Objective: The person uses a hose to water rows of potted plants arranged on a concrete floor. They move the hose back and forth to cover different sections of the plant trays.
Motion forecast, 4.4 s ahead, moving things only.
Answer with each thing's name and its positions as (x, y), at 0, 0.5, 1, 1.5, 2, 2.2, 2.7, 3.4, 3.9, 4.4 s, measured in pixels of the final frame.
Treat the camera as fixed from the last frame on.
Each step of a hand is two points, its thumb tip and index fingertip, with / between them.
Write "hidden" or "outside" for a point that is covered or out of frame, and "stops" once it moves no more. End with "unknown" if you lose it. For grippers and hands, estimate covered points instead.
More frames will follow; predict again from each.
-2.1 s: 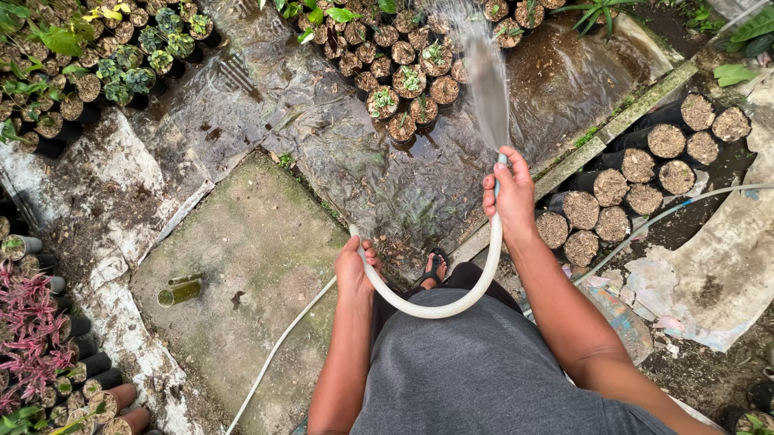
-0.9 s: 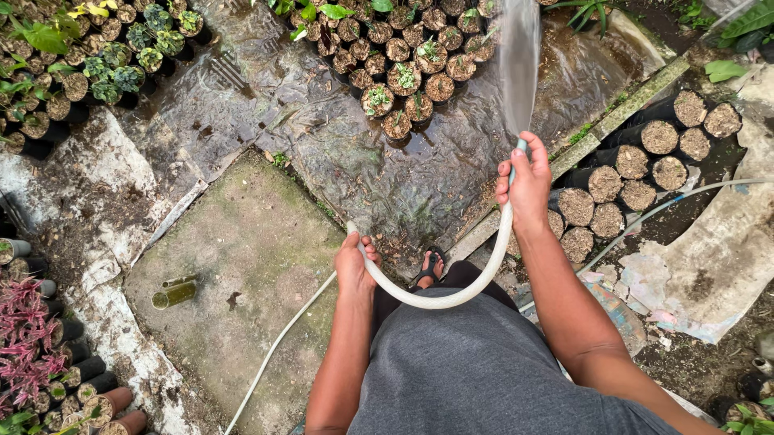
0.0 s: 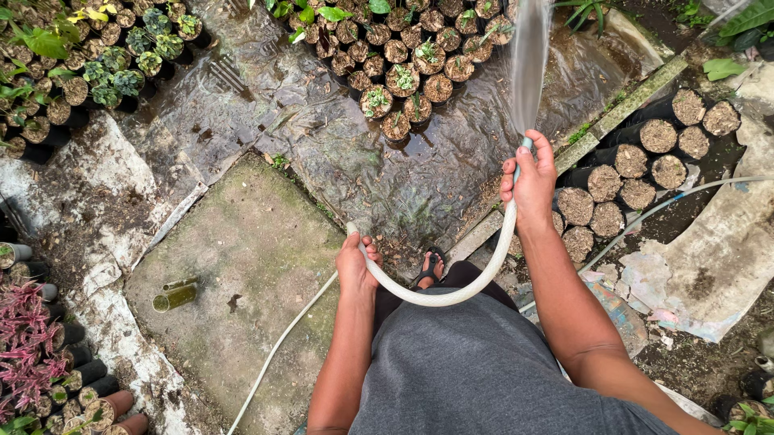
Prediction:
white garden hose: (441, 301) (435, 310) (432, 319) (426, 325) (424, 334) (422, 337) (419, 340) (403, 346) (348, 332) (297, 311)
left hand: (352, 232)/(359, 233) (348, 239)/(354, 242) (347, 248)/(351, 249) (338, 258)/(345, 255) (333, 267)/(339, 262) (330, 270)/(336, 267) (325, 271)/(330, 269) (302, 277)/(307, 275) (254, 271)/(258, 268) (187, 262)/(188, 252)
right hand: (523, 149)/(527, 133) (490, 156)/(489, 142) (471, 166)/(470, 151) (452, 173)/(450, 158) (434, 185)/(430, 172) (424, 191)/(419, 179) (427, 187)/(424, 172) (409, 191)/(406, 175) (362, 185)/(361, 171) (319, 162)/(318, 149)

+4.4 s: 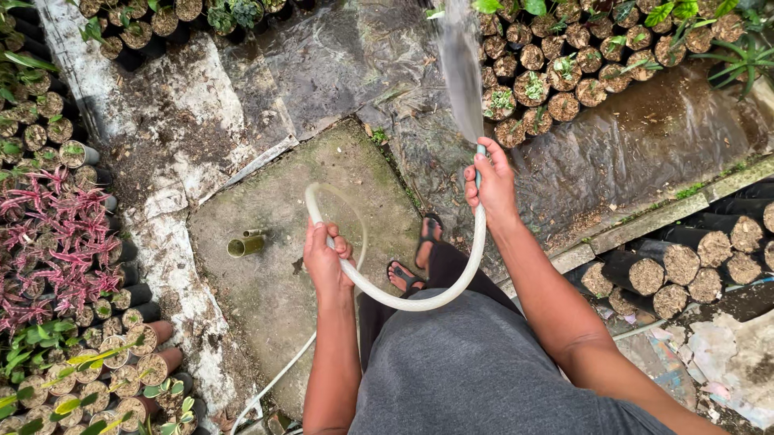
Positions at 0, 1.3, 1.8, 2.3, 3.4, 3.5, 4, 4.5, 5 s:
white garden hose: (421, 304) (340, 240) (319, 243) (312, 242) stops
left hand: (319, 225)/(319, 213) (271, 179)/(273, 181) (261, 170)/(264, 173) (260, 166)/(264, 167) (256, 163)/(263, 162) stops
right hand: (479, 156)/(479, 141) (371, 81)/(374, 66) (347, 86)/(350, 71) (345, 85)/(348, 69) (324, 88)/(326, 74) (321, 88)/(322, 74) (313, 83)/(314, 68) (331, 81)/(335, 64) (341, 88)/(346, 72)

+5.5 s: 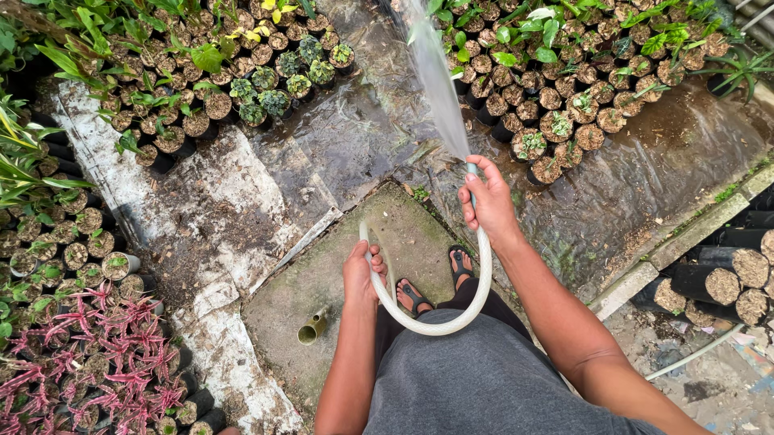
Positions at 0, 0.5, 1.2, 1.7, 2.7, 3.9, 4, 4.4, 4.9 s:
left hand: (362, 241)/(368, 240) (362, 243)/(367, 242) (361, 243)/(367, 242) (362, 242)/(369, 240) (378, 239)/(382, 239) (386, 239)/(391, 238) stops
right hand: (469, 175)/(465, 160) (463, 177)/(460, 162) (456, 174)/(452, 159) (462, 175)/(459, 161) (494, 181)/(494, 164) (515, 175)/(514, 159) (517, 175)/(516, 160) (521, 178)/(519, 164) (518, 171)/(517, 156)

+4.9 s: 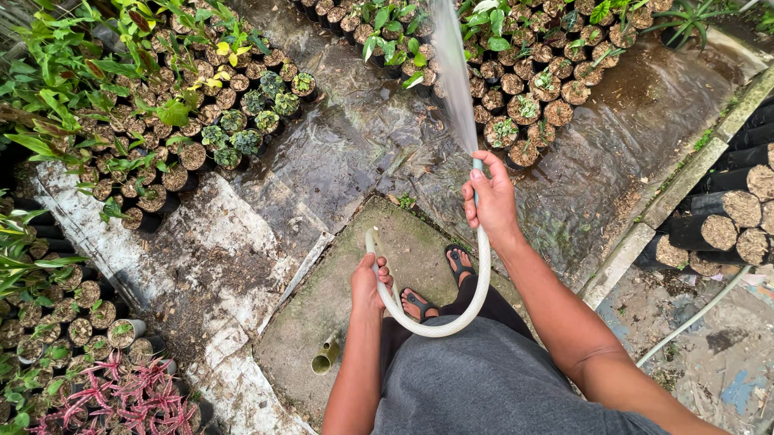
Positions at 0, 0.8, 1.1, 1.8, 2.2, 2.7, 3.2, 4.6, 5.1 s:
right hand: (474, 171)/(471, 156) (483, 175)/(482, 161) (475, 175)/(472, 160) (464, 167)/(462, 153) (479, 171)/(477, 157) (491, 174)/(491, 159) (501, 174)/(502, 160) (490, 175)/(490, 161) (485, 178)/(485, 162)

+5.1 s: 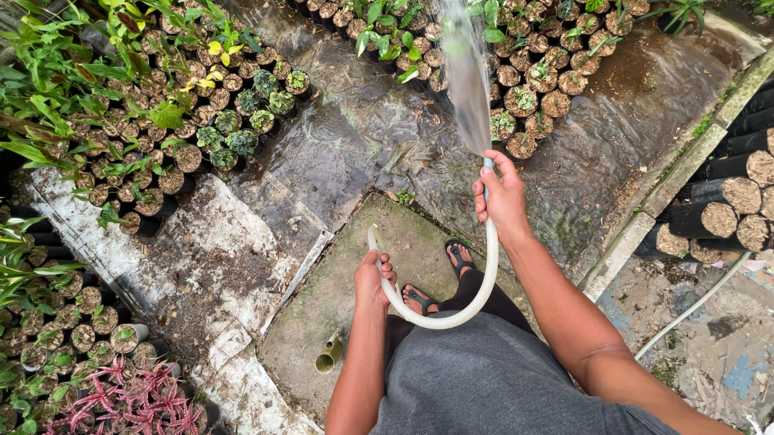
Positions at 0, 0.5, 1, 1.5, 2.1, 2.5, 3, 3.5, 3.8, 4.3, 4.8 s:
white garden hose: (443, 323) (442, 324) (446, 321) (448, 324) (447, 325) (450, 313) (445, 317) (421, 292) (367, 326) outside outside
left hand: (372, 250)/(378, 249) (372, 251)/(378, 251) (373, 251)/(378, 250) (375, 252)/(380, 250) (374, 253)/(379, 251) (362, 257)/(365, 256) (354, 268)/(358, 267) (284, 330)/(288, 327) outside outside outside
right hand: (484, 170)/(483, 154) (480, 171)/(479, 156) (503, 167)/(503, 153) (507, 173)/(508, 158) (489, 178)/(485, 161) (473, 167)/(465, 150) (457, 170)/(450, 156) (378, 164)/(369, 156) (288, 203)/(279, 202) (224, 393)/(214, 399) outside

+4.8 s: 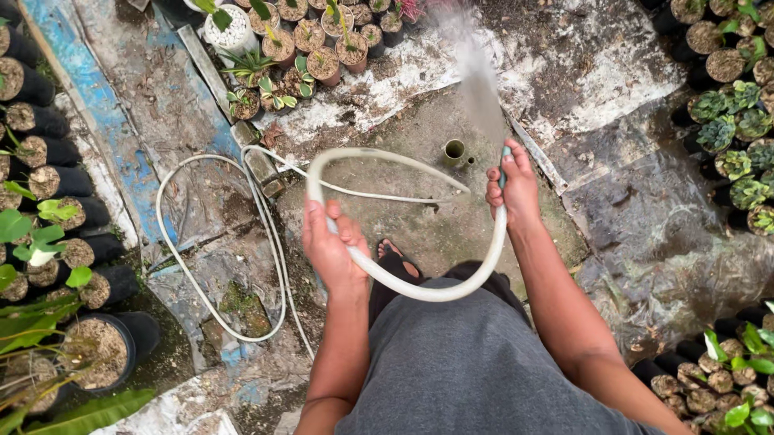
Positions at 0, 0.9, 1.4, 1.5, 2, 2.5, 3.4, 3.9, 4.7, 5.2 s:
white garden hose: (429, 295) (418, 226) (430, 200) (431, 202) (437, 192) (457, 185) (530, 169) (546, 166) stops
left hand: (310, 206)/(316, 190) (334, 144)/(344, 145) (359, 102)/(366, 108) (370, 103)/(377, 112) (397, 84)/(399, 73) (421, 73)/(424, 61) (487, 65)/(494, 62) (504, 59)/(510, 61) (506, 63)/(519, 68) (512, 61)/(524, 64)
right hand: (507, 157)/(506, 141) (526, 101)/(531, 85) (568, 103)/(575, 88) (570, 102)/(578, 87) (601, 97)/(611, 84) (627, 102)/(641, 85) (703, 62)/(708, 47) (744, 62)/(762, 42) (768, 63)/outside (768, 37)/outside

